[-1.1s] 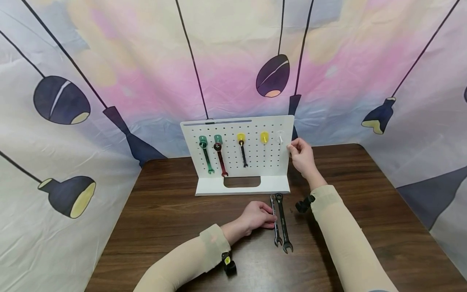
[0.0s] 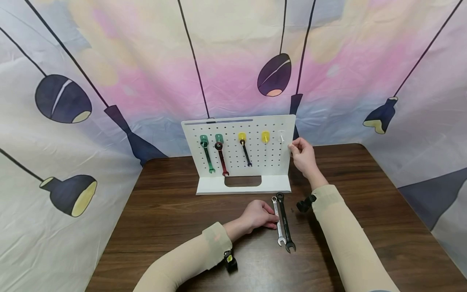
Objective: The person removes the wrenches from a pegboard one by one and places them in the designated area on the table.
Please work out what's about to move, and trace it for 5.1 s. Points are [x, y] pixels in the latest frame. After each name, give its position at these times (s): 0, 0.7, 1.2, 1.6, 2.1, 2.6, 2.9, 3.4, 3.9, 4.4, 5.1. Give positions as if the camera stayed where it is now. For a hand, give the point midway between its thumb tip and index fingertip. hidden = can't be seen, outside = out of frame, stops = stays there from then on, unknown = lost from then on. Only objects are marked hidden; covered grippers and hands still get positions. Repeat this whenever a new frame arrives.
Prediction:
left hand: [271, 218] [271, 217] [268, 214] [258, 197] [240, 171] [236, 159] [237, 155] stops

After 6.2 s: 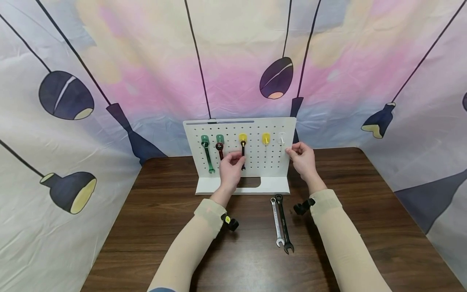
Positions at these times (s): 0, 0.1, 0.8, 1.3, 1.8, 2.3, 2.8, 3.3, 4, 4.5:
purple wrench: [243, 156] [243, 156] [243, 158] [244, 159] [244, 162] stops
left hand: [239, 155] [239, 155] [238, 156] [239, 158] [240, 162] stops

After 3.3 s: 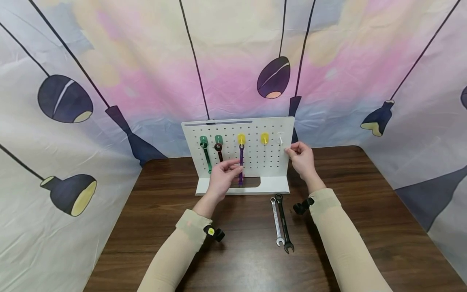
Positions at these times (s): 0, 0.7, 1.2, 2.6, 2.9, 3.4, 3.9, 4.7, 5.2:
purple wrench: [242, 165] [242, 166] [242, 166] [243, 165] [245, 168] [246, 178] [249, 193] [262, 213] [265, 216]
left hand: [236, 165] [237, 164] [237, 164] [238, 164] [240, 167] [241, 178] [244, 192] [257, 212] [260, 215]

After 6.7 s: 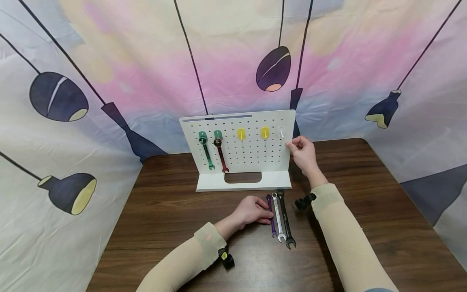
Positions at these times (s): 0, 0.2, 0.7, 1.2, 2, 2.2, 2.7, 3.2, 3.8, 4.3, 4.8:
left hand: [266, 213] [266, 214] [265, 214] [265, 214] [263, 211] [261, 208] [253, 200] [242, 190] [226, 178] [215, 172] [209, 165]

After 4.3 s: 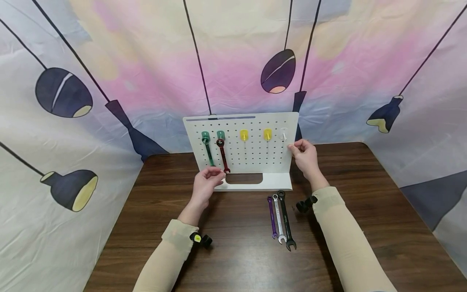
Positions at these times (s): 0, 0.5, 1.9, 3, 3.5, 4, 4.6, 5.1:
left hand: [217, 172] [211, 165] [218, 156] [219, 157] stops

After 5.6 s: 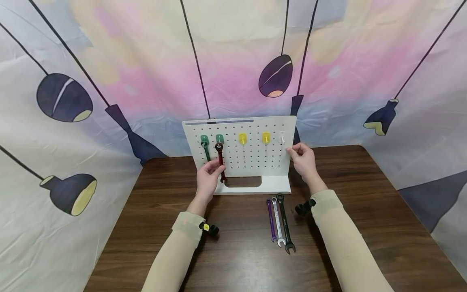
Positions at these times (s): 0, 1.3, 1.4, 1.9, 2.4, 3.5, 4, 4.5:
red wrench: [221, 163] [219, 169] [219, 169] [218, 169] [219, 170] [231, 184] [239, 189] [241, 195]
left hand: [217, 164] [214, 168] [214, 168] [214, 168] [214, 169] [226, 184] [233, 189] [237, 194]

